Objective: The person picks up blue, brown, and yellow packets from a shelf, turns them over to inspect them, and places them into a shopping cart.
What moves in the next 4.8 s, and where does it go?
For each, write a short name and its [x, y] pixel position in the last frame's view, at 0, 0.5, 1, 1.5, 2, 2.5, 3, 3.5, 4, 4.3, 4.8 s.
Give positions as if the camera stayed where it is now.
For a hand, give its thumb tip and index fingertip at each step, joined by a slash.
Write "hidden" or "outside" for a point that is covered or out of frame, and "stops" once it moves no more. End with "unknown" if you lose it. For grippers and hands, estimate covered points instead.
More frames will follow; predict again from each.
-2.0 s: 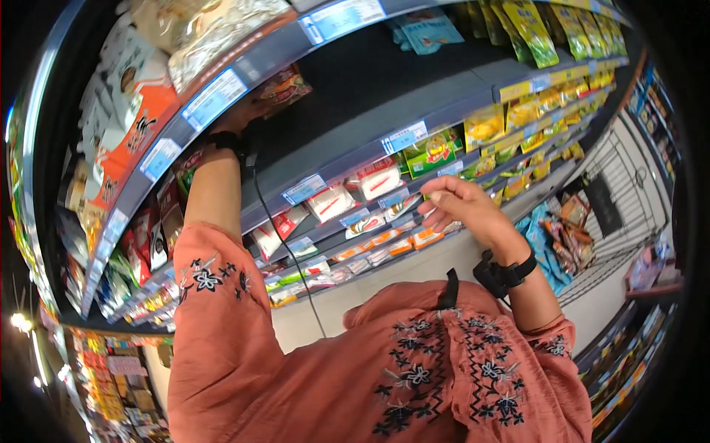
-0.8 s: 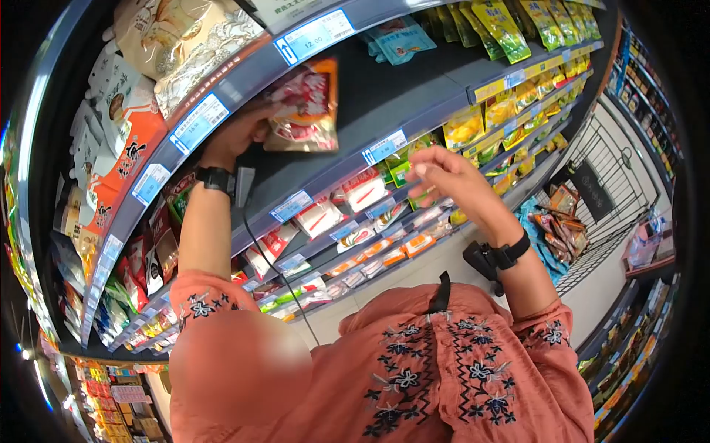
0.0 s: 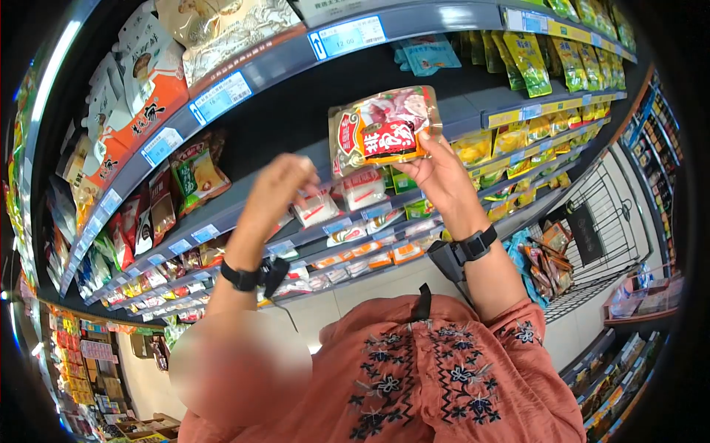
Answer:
red and orange soup seasoning packet: [384, 130] [341, 145] [287, 111] [282, 91] [283, 93] [283, 93] [287, 90] [288, 88] [283, 89] [288, 89] [290, 88]
left hand: [310, 163]/[316, 164] [320, 160]/[323, 140] [260, 101]/[264, 91] [265, 76]/[263, 61] [266, 80]/[263, 70] [272, 80]/[271, 73] [295, 84]/[296, 78] [290, 81]/[292, 75] [256, 70]/[252, 63] [263, 70]/[259, 62] [273, 69]/[270, 62]
right hand: [423, 134]/[412, 124] [370, 186]/[357, 173] [392, 200]/[377, 195] [411, 207]/[399, 202] [405, 208]/[395, 205] [409, 208]/[399, 207] [405, 209]/[396, 209] [419, 216]/[408, 214] [429, 219]/[419, 218] stops

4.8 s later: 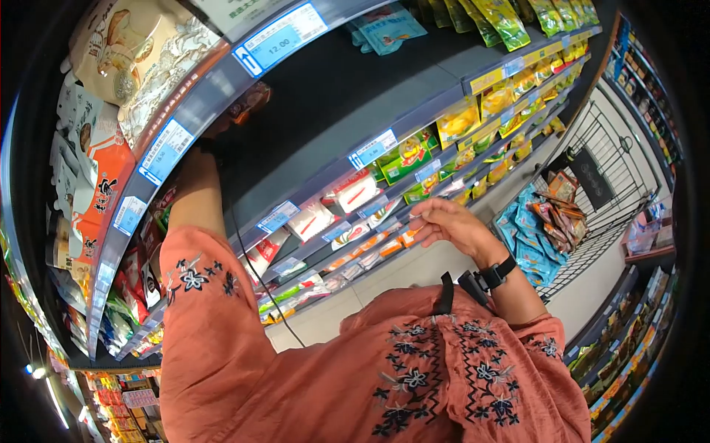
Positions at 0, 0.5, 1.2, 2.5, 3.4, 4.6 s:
bunch of red and orange soup seasoning packets: hidden hidden hidden [554, 213] [587, 205] [360, 224]
left hand: [225, 90]/[221, 83] [364, 154]/[350, 134] [550, 267]/[542, 260] [521, 274]/[511, 273] [543, 241]/[534, 229] [339, 239]/[341, 223]
right hand: [427, 212]/[416, 214] [482, 218]/[470, 221] [573, 249]/[565, 249] [559, 226]/[558, 207] [610, 206]/[601, 198] [447, 209]/[454, 239]

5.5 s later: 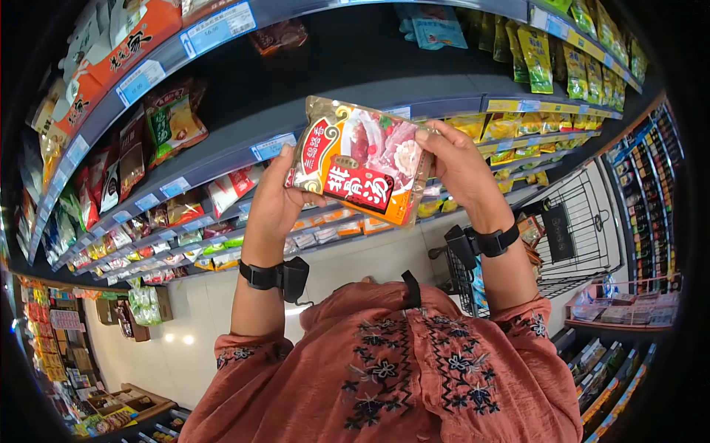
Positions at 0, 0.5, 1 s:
bunch of red and orange soup seasoning packets: [361, 161] [345, 157] [341, 157]
left hand: [284, 147]/[318, 149] [268, 148]/[305, 147] [289, 124]/[300, 117]
right hand: [421, 130]/[416, 140] [409, 123]/[404, 131] [373, 160]/[366, 157]

